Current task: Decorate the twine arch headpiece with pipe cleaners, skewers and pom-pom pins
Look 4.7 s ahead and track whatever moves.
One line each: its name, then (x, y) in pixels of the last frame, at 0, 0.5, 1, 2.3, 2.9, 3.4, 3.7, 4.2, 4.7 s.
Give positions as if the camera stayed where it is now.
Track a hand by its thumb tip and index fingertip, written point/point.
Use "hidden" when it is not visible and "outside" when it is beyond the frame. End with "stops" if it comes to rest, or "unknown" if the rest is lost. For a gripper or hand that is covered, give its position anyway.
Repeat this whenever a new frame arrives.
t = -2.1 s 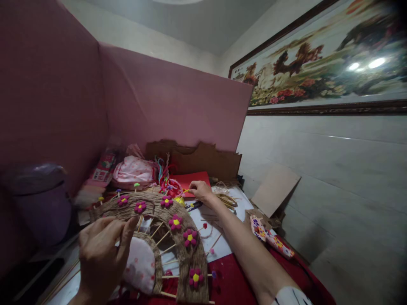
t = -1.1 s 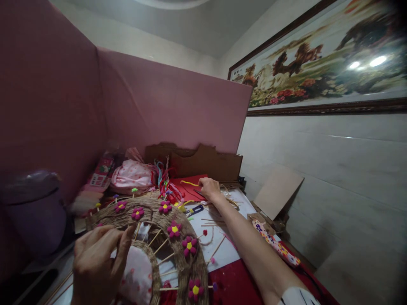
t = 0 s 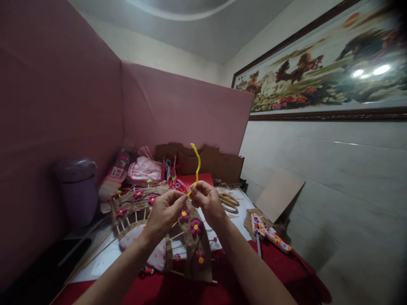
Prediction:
yellow pipe cleaner: (198, 167) (210, 198) (209, 194) (217, 197) (216, 203) (219, 199) (218, 198) (218, 200) (212, 205)
left hand: (190, 196)/(189, 201) (184, 204)/(182, 206) (187, 210)/(181, 216) (188, 213)/(188, 214) (187, 213)/(187, 217) (190, 214)/(188, 219) stops
right hand: (191, 189)/(193, 192) (187, 204)/(191, 205) (187, 209)/(191, 206) (189, 211)/(193, 206) (190, 214)/(191, 210) (191, 212)/(194, 206) (191, 212)/(194, 207) (190, 212)/(194, 207) (190, 215)/(191, 211)

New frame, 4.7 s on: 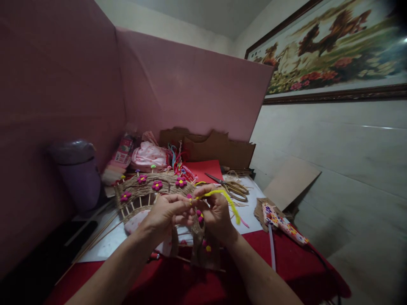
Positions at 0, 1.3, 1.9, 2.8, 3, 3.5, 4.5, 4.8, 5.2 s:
yellow pipe cleaner: (221, 191) (229, 199) (231, 209) (221, 220) (232, 210) (232, 192) (229, 196) (229, 197) (222, 211)
left hand: (197, 203)/(193, 206) (195, 203)/(195, 203) (195, 199)/(192, 205) (188, 205)/(194, 207) (193, 202)/(195, 201) (193, 202)/(192, 208) (194, 200)/(196, 202) (195, 200)/(196, 203) (191, 200)/(192, 202)
right hand: (196, 201)/(197, 198) (197, 197)/(202, 197) (196, 200)/(198, 201) (195, 203)/(194, 205) (197, 199)/(199, 200) (196, 201)/(201, 198) (200, 196)/(202, 195) (199, 195)/(201, 195) (195, 203)/(193, 205)

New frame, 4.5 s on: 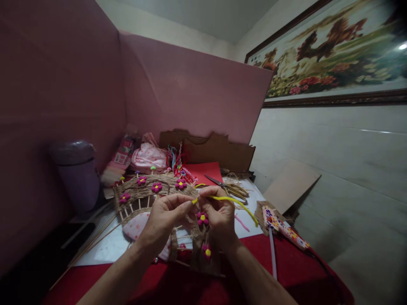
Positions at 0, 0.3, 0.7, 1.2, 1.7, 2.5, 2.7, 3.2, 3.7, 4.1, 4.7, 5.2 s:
yellow pipe cleaner: (230, 199) (230, 200) (223, 214) (229, 195) (226, 192) (226, 195) (226, 195) (225, 208) (227, 203) (227, 203) (226, 198) (225, 207)
left hand: (194, 202)/(197, 204) (196, 203)/(196, 206) (191, 203)/(193, 204) (195, 206)/(192, 209) (194, 207)/(190, 210) (194, 203)/(196, 205) (195, 203)/(196, 207) (195, 203)/(191, 210) (195, 202)/(194, 205) (195, 205)/(192, 209) (195, 206)/(192, 212) (194, 202)/(189, 210)
right hand: (200, 198)/(203, 198) (199, 198)/(201, 197) (195, 205)/(194, 208) (197, 199)/(201, 197) (194, 201)/(199, 199) (197, 197)/(200, 196) (197, 197)/(200, 196) (196, 203)/(196, 204) (198, 200)/(199, 201) (195, 203)/(197, 204) stops

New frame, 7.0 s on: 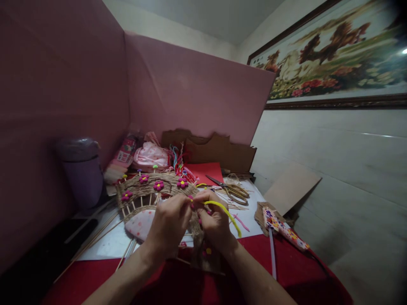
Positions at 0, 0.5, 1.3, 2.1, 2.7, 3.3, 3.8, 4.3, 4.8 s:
yellow pipe cleaner: (223, 207) (223, 195) (222, 189) (220, 187) (215, 181) (212, 179) (215, 182) (208, 180) (216, 186)
left hand: (191, 204)/(193, 210) (193, 201)/(196, 203) (191, 205)/(193, 212) (196, 198)/(195, 204) (196, 202)/(195, 211) (197, 207)/(192, 218) (197, 201)/(196, 210) (196, 209)/(189, 220) (195, 200)/(195, 210)
right hand: (196, 204)/(195, 204) (194, 199)/(198, 199) (195, 196)/(198, 198) (196, 195)/(199, 198) (197, 195)/(200, 201) (195, 198)/(199, 205) (197, 196)/(200, 203) (193, 201)/(199, 209) (196, 197)/(197, 203)

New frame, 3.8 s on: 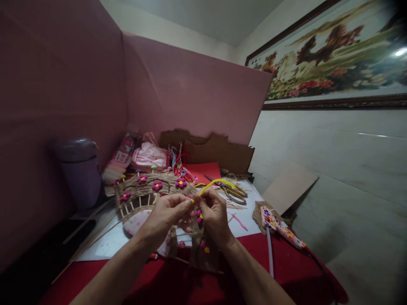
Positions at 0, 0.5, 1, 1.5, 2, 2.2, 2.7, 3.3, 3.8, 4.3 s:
yellow pipe cleaner: (213, 181) (206, 180) (214, 186) (208, 186) (216, 196) (211, 191) (214, 186) (203, 180) (201, 176) (175, 163)
left hand: (195, 200)/(194, 210) (194, 209)/(187, 220) (193, 200)/(193, 210) (193, 211)/(187, 220) (191, 197)/(190, 204) (195, 202)/(189, 210) (193, 199)/(193, 208) (196, 204)/(192, 213) (196, 203)/(193, 206) (180, 190)/(177, 192)
right hand: (195, 195)/(198, 202) (191, 201)/(197, 209) (194, 197)/(195, 203) (191, 202)/(195, 208) (192, 200)/(192, 202) (193, 200)/(194, 203) (195, 196)/(198, 200) (193, 198)/(196, 203) (193, 194)/(192, 198) (235, 191)/(234, 194)

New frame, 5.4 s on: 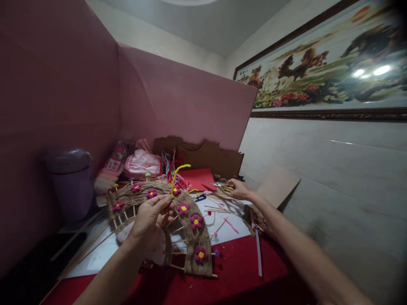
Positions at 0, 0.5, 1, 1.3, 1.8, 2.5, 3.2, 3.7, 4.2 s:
yellow pipe cleaner: (176, 172) (174, 173) (180, 177) (184, 179) (194, 178) (187, 188) (181, 188) (141, 284) hidden
scissors with brass-coloured handles: (222, 189) (226, 198) (215, 208) (208, 210) (209, 212) (209, 212) (208, 211) (209, 211) (218, 199)
left hand: (176, 198)/(173, 199) (176, 198)/(173, 201) (181, 200)/(178, 205) (185, 205)/(182, 207) (186, 205)/(183, 208) (186, 206)/(184, 209) (186, 207)/(184, 210) (186, 205)/(185, 210) (183, 201)/(181, 206)
right hand: (229, 194)/(227, 185) (227, 215)/(226, 198) (214, 232)/(215, 205) (207, 231)/(209, 205) (204, 234)/(209, 216) (205, 239)/(210, 217) (207, 241)/(209, 212) (205, 231)/(209, 214) (220, 204)/(218, 195)

